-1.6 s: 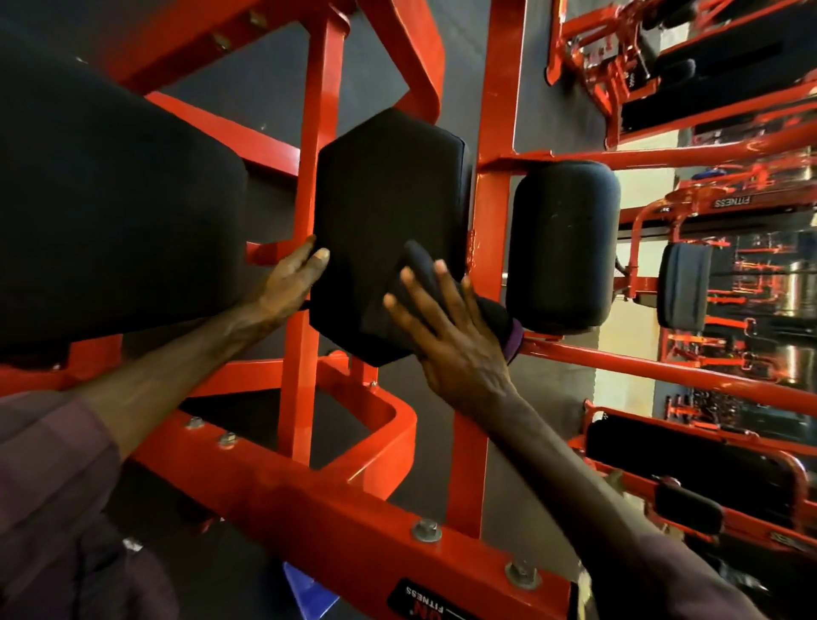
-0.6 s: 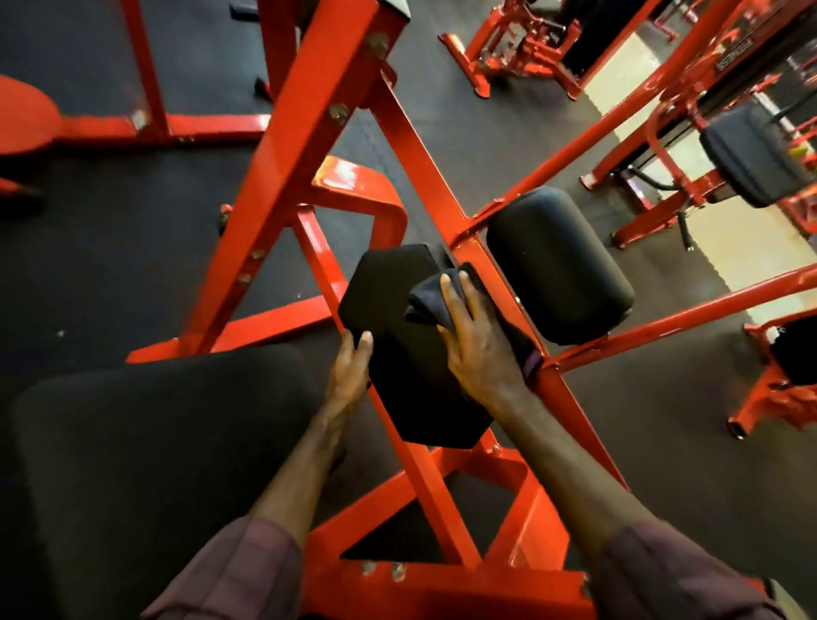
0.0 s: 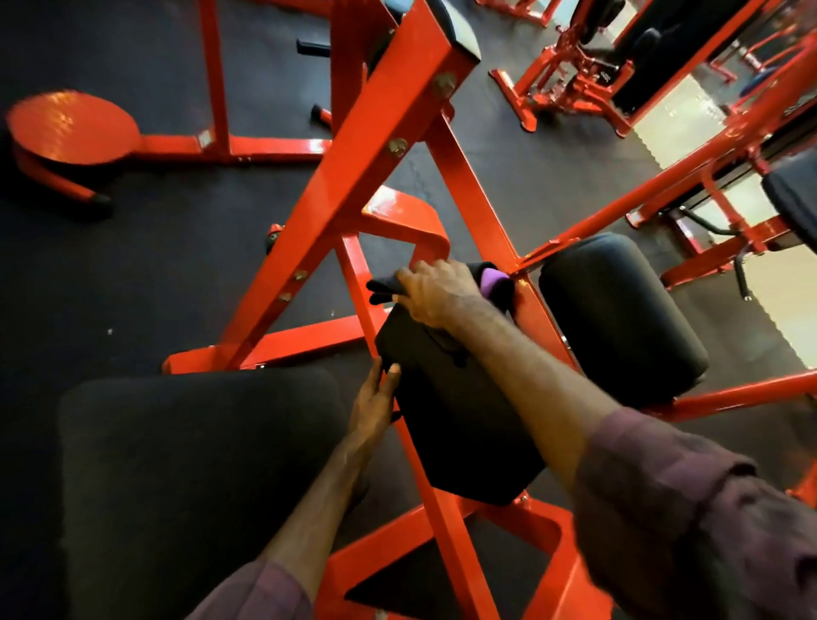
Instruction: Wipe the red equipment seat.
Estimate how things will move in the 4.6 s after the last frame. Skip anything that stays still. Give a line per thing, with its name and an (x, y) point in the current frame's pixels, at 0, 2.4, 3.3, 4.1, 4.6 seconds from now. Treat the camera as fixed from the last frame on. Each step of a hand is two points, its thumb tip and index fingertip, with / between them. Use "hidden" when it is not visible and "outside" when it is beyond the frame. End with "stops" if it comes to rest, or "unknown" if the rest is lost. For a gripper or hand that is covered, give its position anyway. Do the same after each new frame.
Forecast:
dark cloth with purple patch: (447, 291) (499, 535) outside (657, 312) (656, 303)
left hand: (397, 367)/(387, 354) (513, 414)/(514, 361) (674, 434)/(623, 359) (700, 395)/(622, 332) (681, 396)/(613, 345)
right hand: (399, 296)/(411, 280) (538, 507)/(552, 487) outside (656, 266)/(644, 228) (653, 272)/(645, 230)

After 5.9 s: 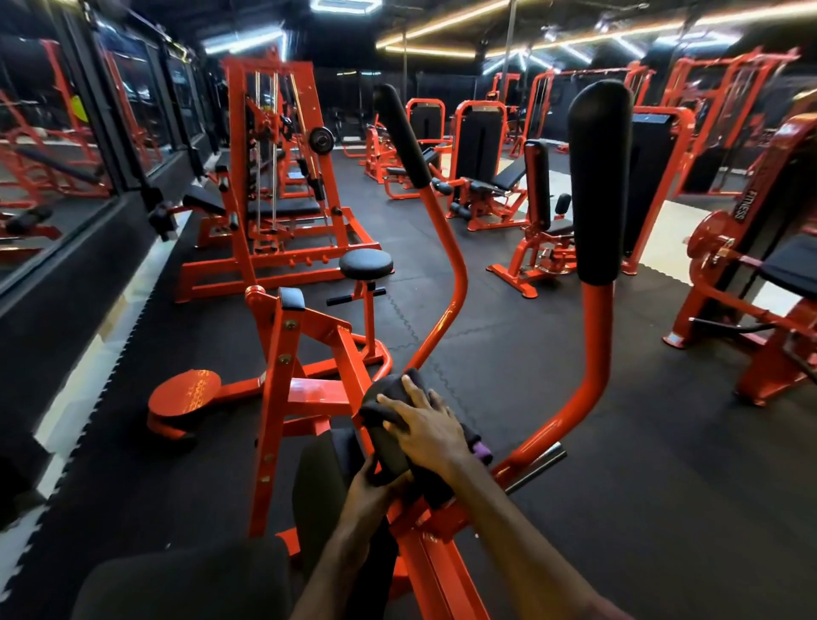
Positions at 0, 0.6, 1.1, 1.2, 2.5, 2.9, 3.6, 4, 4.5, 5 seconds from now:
dark cloth with purple patch: (419, 432) (420, 435) (426, 447) (425, 448) (417, 413) (412, 407) (406, 396) (403, 399) (427, 451) (646, 611)
left hand: (424, 482)/(392, 453) (432, 466)/(387, 431) (420, 491)/(392, 449) (421, 484)/(390, 445) (436, 470)/(385, 428) (432, 471)/(383, 428) (452, 473)/(391, 423) (439, 480)/(383, 426) (427, 492)/(399, 460) (536, 553)/(539, 513)
right hand: (389, 428)/(383, 397) (408, 428)/(401, 397) (408, 444)/(397, 409) (407, 436)/(396, 405) (381, 403)/(373, 379) (379, 397)/(372, 373) (386, 399)/(378, 373) (378, 394)/(368, 372) (396, 445)/(374, 429) (598, 544)/(576, 518)

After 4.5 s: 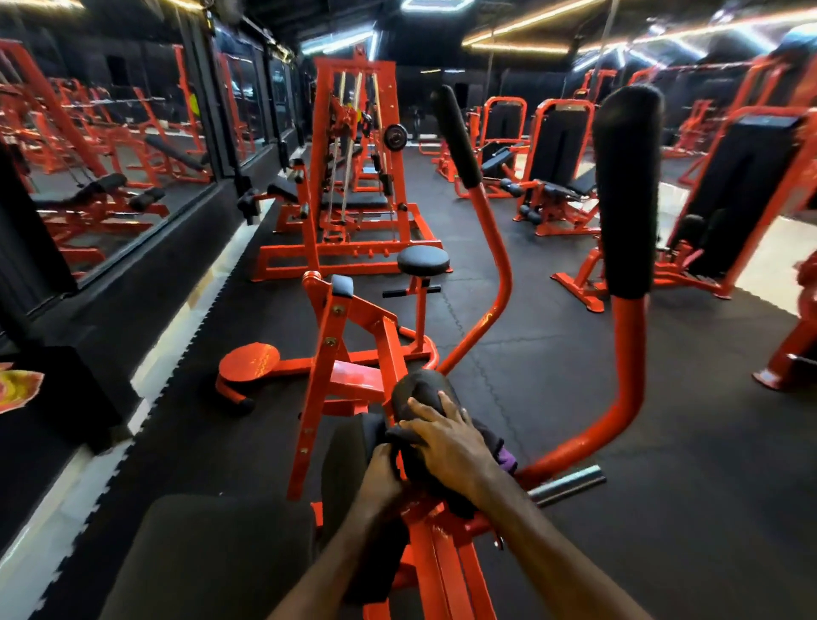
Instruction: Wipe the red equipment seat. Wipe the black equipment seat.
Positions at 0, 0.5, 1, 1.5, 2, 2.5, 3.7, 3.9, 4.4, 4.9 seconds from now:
dark cloth with purple patch: (447, 450) outside outside hidden hidden hidden hidden hidden outside outside
left hand: (439, 489)/(419, 454) (538, 573)/(550, 535) outside outside outside outside outside outside outside outside
right hand: (417, 438)/(399, 419) (611, 582)/(592, 550) outside unknown

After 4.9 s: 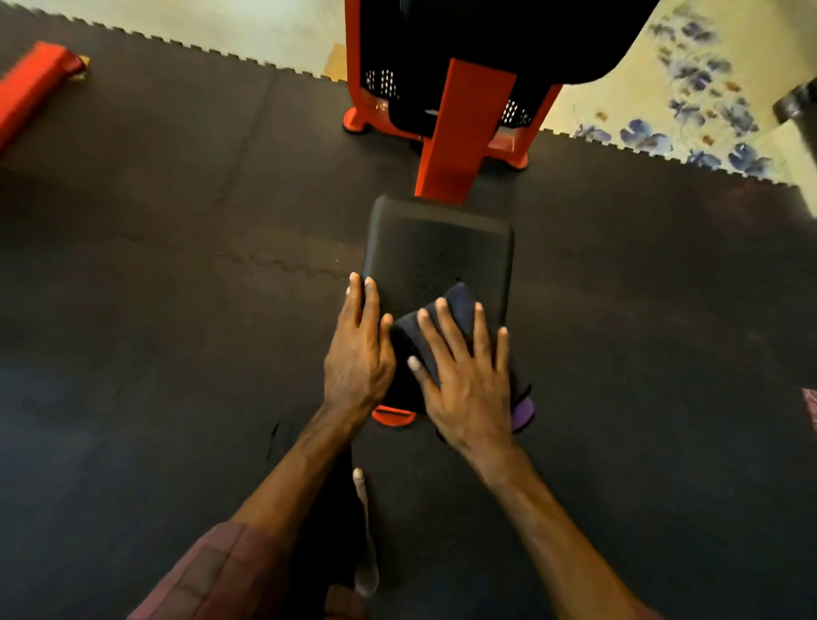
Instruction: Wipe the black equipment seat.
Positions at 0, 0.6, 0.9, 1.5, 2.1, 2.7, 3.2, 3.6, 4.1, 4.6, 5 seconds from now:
dark cloth with purple patch: (457, 352) (476, 332) (475, 331) (487, 276) (491, 256) (488, 231) (451, 228) (445, 223) (422, 228) (421, 256) (423, 264)
right hand: (419, 368)/(430, 320) (455, 331)/(460, 287) (465, 341)/(460, 292) (450, 274)/(452, 233) (468, 251)/(469, 211) (436, 218)/(439, 187) (393, 226)/(395, 185) (387, 222)/(389, 183) (369, 235)/(368, 194) (378, 277)/(369, 233) (373, 288)/(364, 245)

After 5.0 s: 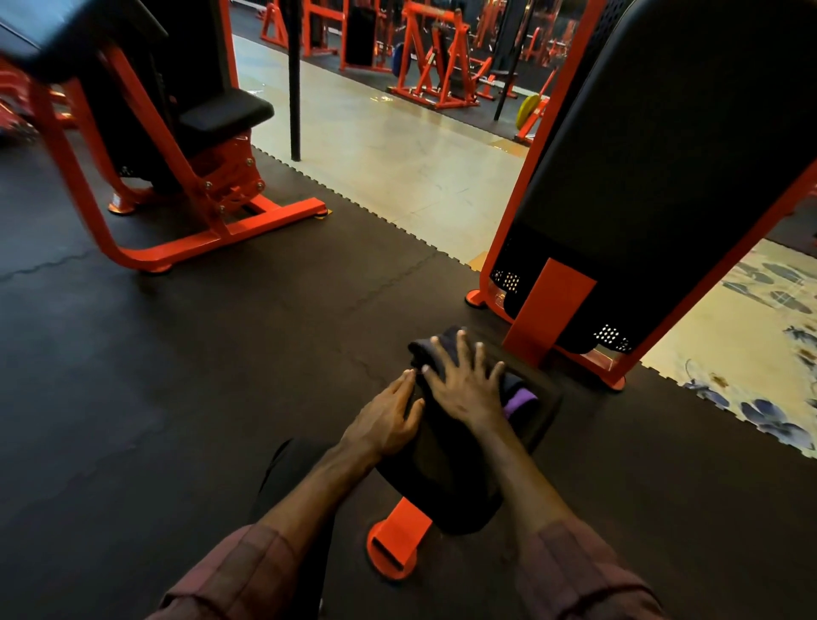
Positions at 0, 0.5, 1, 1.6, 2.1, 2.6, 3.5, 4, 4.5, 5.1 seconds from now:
dark cloth with purple patch: (470, 377) (453, 407) (440, 420) (409, 446) (444, 499) (466, 530) (528, 453) (540, 441) (550, 419) (559, 411)
left hand: (423, 403)/(416, 376) (399, 434)/(403, 400) (348, 399)/(355, 377) (352, 391)/(363, 384) (391, 396)/(400, 385) (416, 398)/(411, 374) (438, 393)/(427, 361) stops
right hand: (423, 375)/(432, 344) (413, 415)/(412, 373) (405, 420)/(402, 380) (360, 474)/(350, 434) (393, 514)/(376, 483) (458, 554)/(470, 501) (531, 426)/(557, 428) (542, 416)/(563, 416) (555, 379)/(560, 380) (538, 369)/(539, 365)

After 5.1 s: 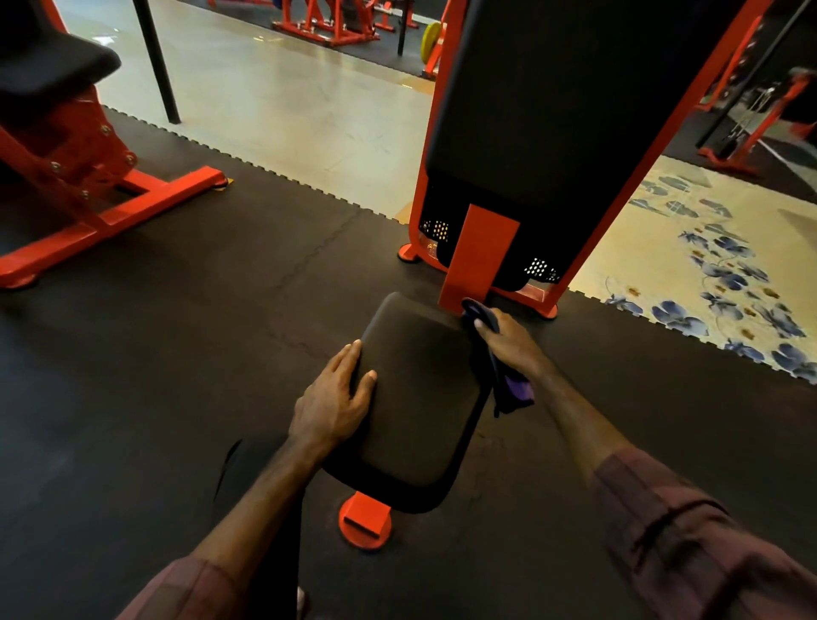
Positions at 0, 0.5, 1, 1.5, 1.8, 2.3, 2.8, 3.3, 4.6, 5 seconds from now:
dark cloth with purple patch: (500, 360) (494, 342) (454, 313) (395, 308) (386, 305) (353, 358) (563, 120) outside (588, 14) outside
left hand: (373, 372)/(357, 337) (371, 371)/(354, 336) (370, 370)/(353, 334) (360, 365)/(328, 324) (352, 361)/(317, 320) (288, 330)/(288, 303) (466, 45)/(472, 6) outside outside outside
right hand: (475, 323)/(475, 317) (453, 306)/(454, 299) (421, 291)/(421, 285) (361, 328)/(353, 330) (343, 337)/(338, 335) (308, 403)/(309, 394) (578, 98)/(561, 73) outside (498, 35)/outside (488, 6)/outside

